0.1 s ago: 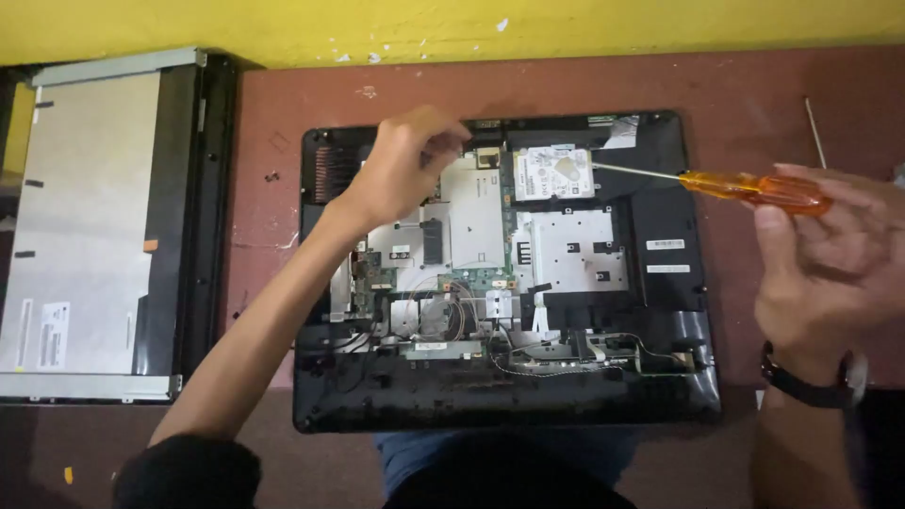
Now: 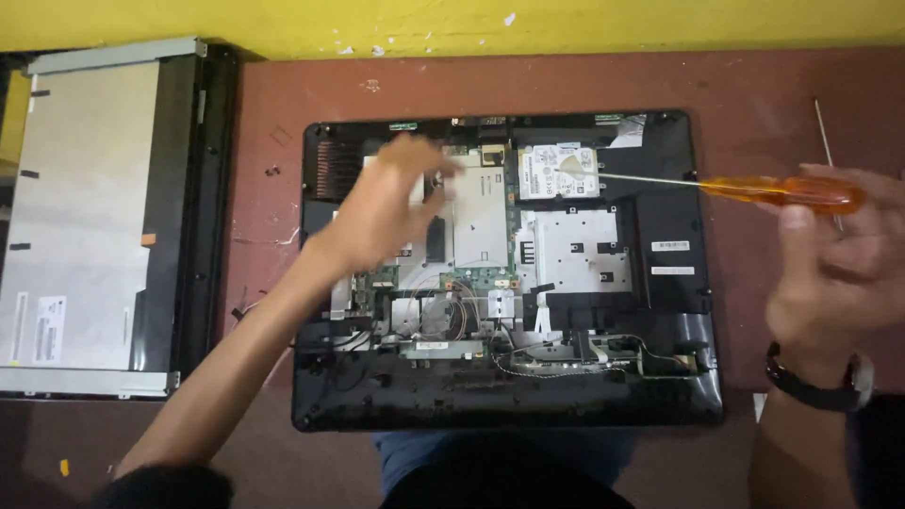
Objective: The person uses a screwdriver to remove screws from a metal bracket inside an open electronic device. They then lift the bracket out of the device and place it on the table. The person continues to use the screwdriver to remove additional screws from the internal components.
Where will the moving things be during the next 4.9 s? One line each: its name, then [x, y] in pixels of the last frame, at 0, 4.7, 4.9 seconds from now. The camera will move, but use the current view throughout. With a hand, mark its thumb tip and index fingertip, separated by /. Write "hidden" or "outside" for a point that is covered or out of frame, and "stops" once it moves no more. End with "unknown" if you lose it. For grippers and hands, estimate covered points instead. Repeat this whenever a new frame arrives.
orange-handled screwdriver: [733, 188] [844, 123] [831, 123]
left hand: [449, 188]/[464, 174] [596, 158]/[596, 140] [598, 161]/[602, 137]
right hand: [801, 199]/[808, 202] outside [876, 110]/outside

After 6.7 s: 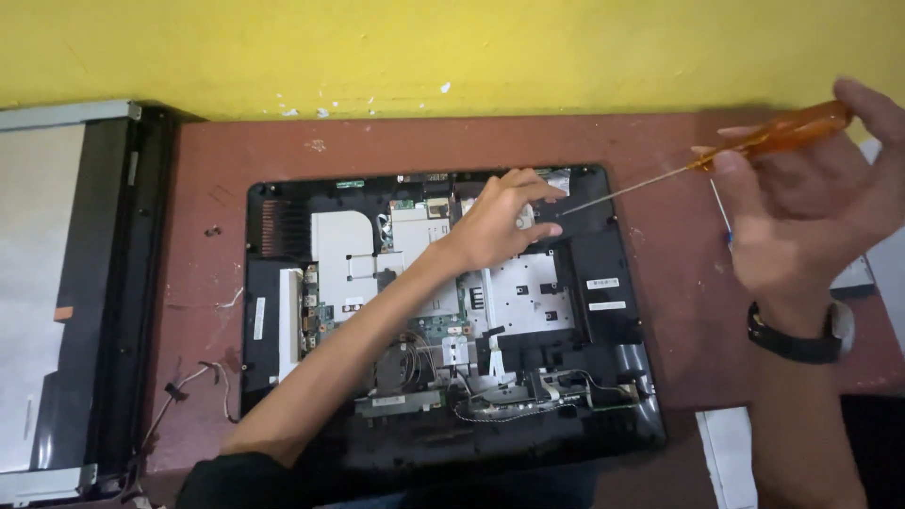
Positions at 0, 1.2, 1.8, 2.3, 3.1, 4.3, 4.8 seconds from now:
orange-handled screwdriver: [721, 154] [735, 166] [732, 167] [729, 154] [737, 154] [636, 146] [632, 143]
left hand: [559, 231]/[566, 196] [570, 219]/[567, 214] [566, 220]/[557, 216] [565, 216]/[547, 220] [572, 209]/[572, 200] [528, 230]/[526, 162] [529, 229]/[525, 160]
right hand: [726, 138]/[839, 82] [744, 152]/[881, 96] [739, 157]/[824, 107] [746, 139]/[747, 129] [736, 147]/[839, 125] [616, 150]/[687, 86] [614, 144]/[683, 81]

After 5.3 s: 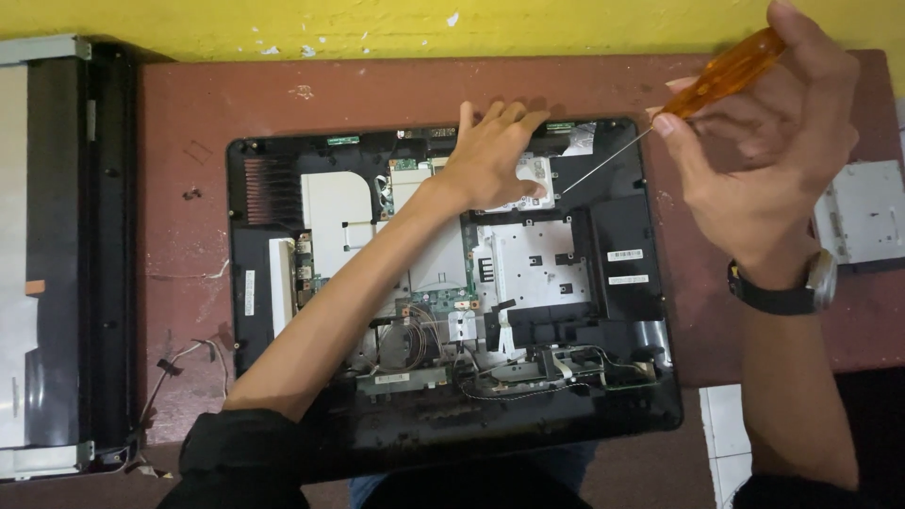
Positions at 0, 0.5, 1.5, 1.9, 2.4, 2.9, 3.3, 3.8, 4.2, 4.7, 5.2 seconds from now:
orange-handled screwdriver: [684, 102] [681, 104] [679, 101] [675, 102] [659, 111] [663, 118] [740, 109] [794, 127] [795, 140] [812, 155] [822, 145]
left hand: [546, 194]/[545, 114] [545, 194]/[546, 114] [544, 193]/[545, 112] [545, 191]/[545, 111] [547, 194]/[548, 112] [545, 192]/[553, 107] [569, 204]/[573, 152] [582, 194]/[585, 185] [584, 212]/[572, 196] [582, 203]/[589, 196] [583, 194]/[588, 185]
right hand: [653, 103]/[771, 21] [654, 102]/[771, 18] [654, 96]/[765, 18] [643, 98]/[755, 20] [668, 89]/[730, 34] [667, 93]/[737, 43] [768, 75]/outside [867, 98]/[867, 67] [863, 109]/[854, 83] [898, 128]/[886, 102] outside

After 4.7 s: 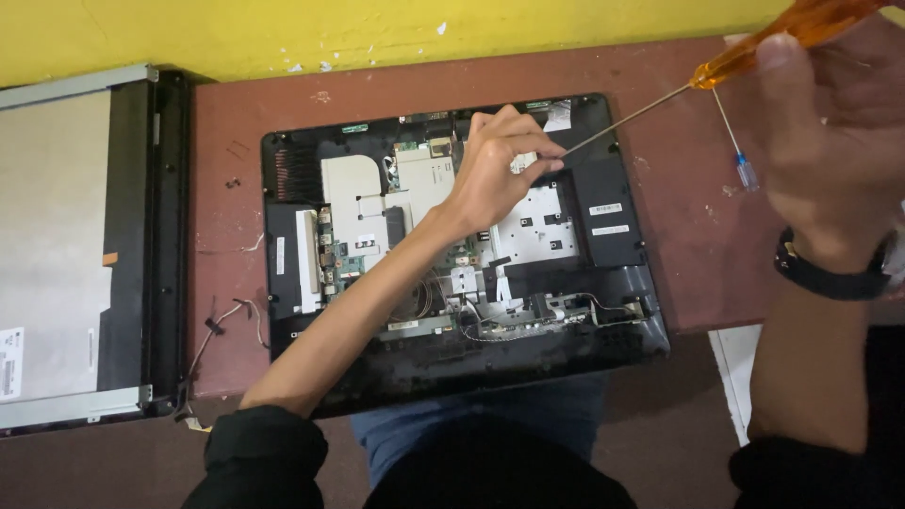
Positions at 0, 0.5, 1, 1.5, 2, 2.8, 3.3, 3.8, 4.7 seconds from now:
orange-handled screwdriver: [721, 68] [737, 67] [676, 63] [637, 59] [679, 48] [739, 31] [739, 27] [733, 34] [699, 47]
left hand: [563, 164]/[568, 156] [564, 155]/[566, 145] [557, 145]/[554, 136] [549, 157]/[546, 137] [555, 152]/[552, 137] [541, 113]/[545, 104] [536, 108]/[542, 101] [540, 107]/[544, 95] [531, 157]/[529, 91]
right hand: [775, 32]/[766, 16] [795, 33]/[823, 17] [694, 32]/outside [617, 52]/outside [675, 38]/outside [770, 17]/[759, 6] [770, 11]/[756, 7] [759, 10]/[757, 10] [707, 28]/[740, 11]

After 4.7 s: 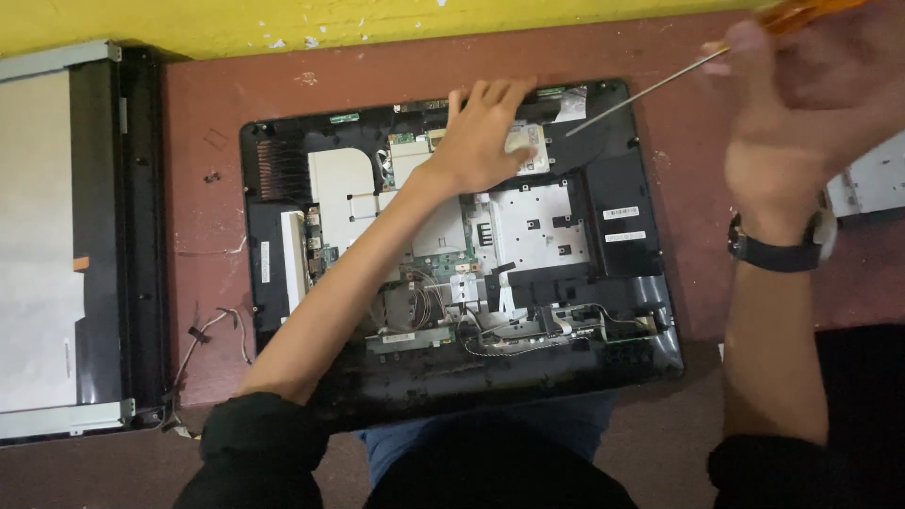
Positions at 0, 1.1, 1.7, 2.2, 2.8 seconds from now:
orange-handled screwdriver: [738, 41] [654, 52] [652, 52] [650, 53] [636, 52]
left hand: [535, 149]/[535, 75] [535, 169]/[524, 95] [534, 168]/[522, 93] [535, 167]/[522, 96] [534, 168]/[524, 88]
right hand: [750, 17]/outside [630, 40]/outside [626, 38]/outside [627, 39]/outside [625, 53]/outside

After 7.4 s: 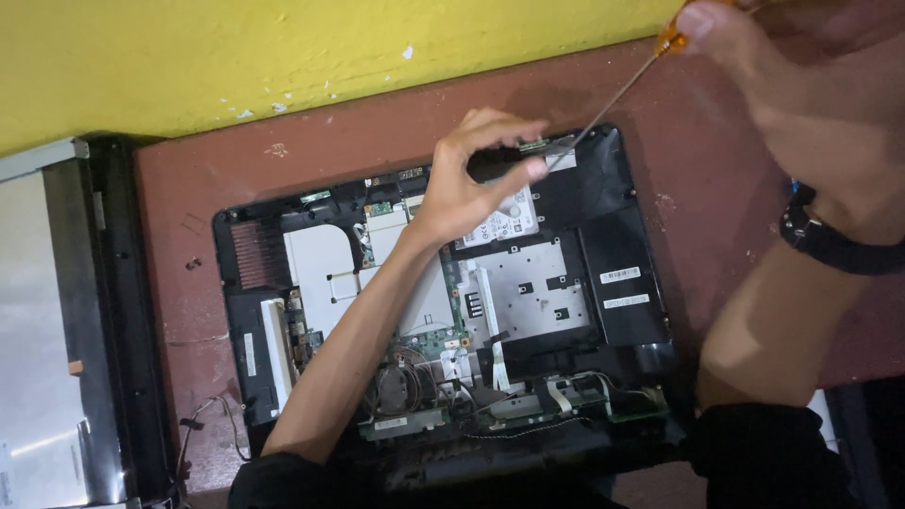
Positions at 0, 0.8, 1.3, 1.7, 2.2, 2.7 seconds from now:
orange-handled screwdriver: [670, 40] [593, 100] stops
left hand: [540, 168]/[543, 125] [520, 217]/[543, 120] stops
right hand: outside [589, 108]/[618, 24] [589, 107]/[611, 70] [589, 113]/[616, 89] [591, 108]/[613, 81] [587, 111]/[611, 91]

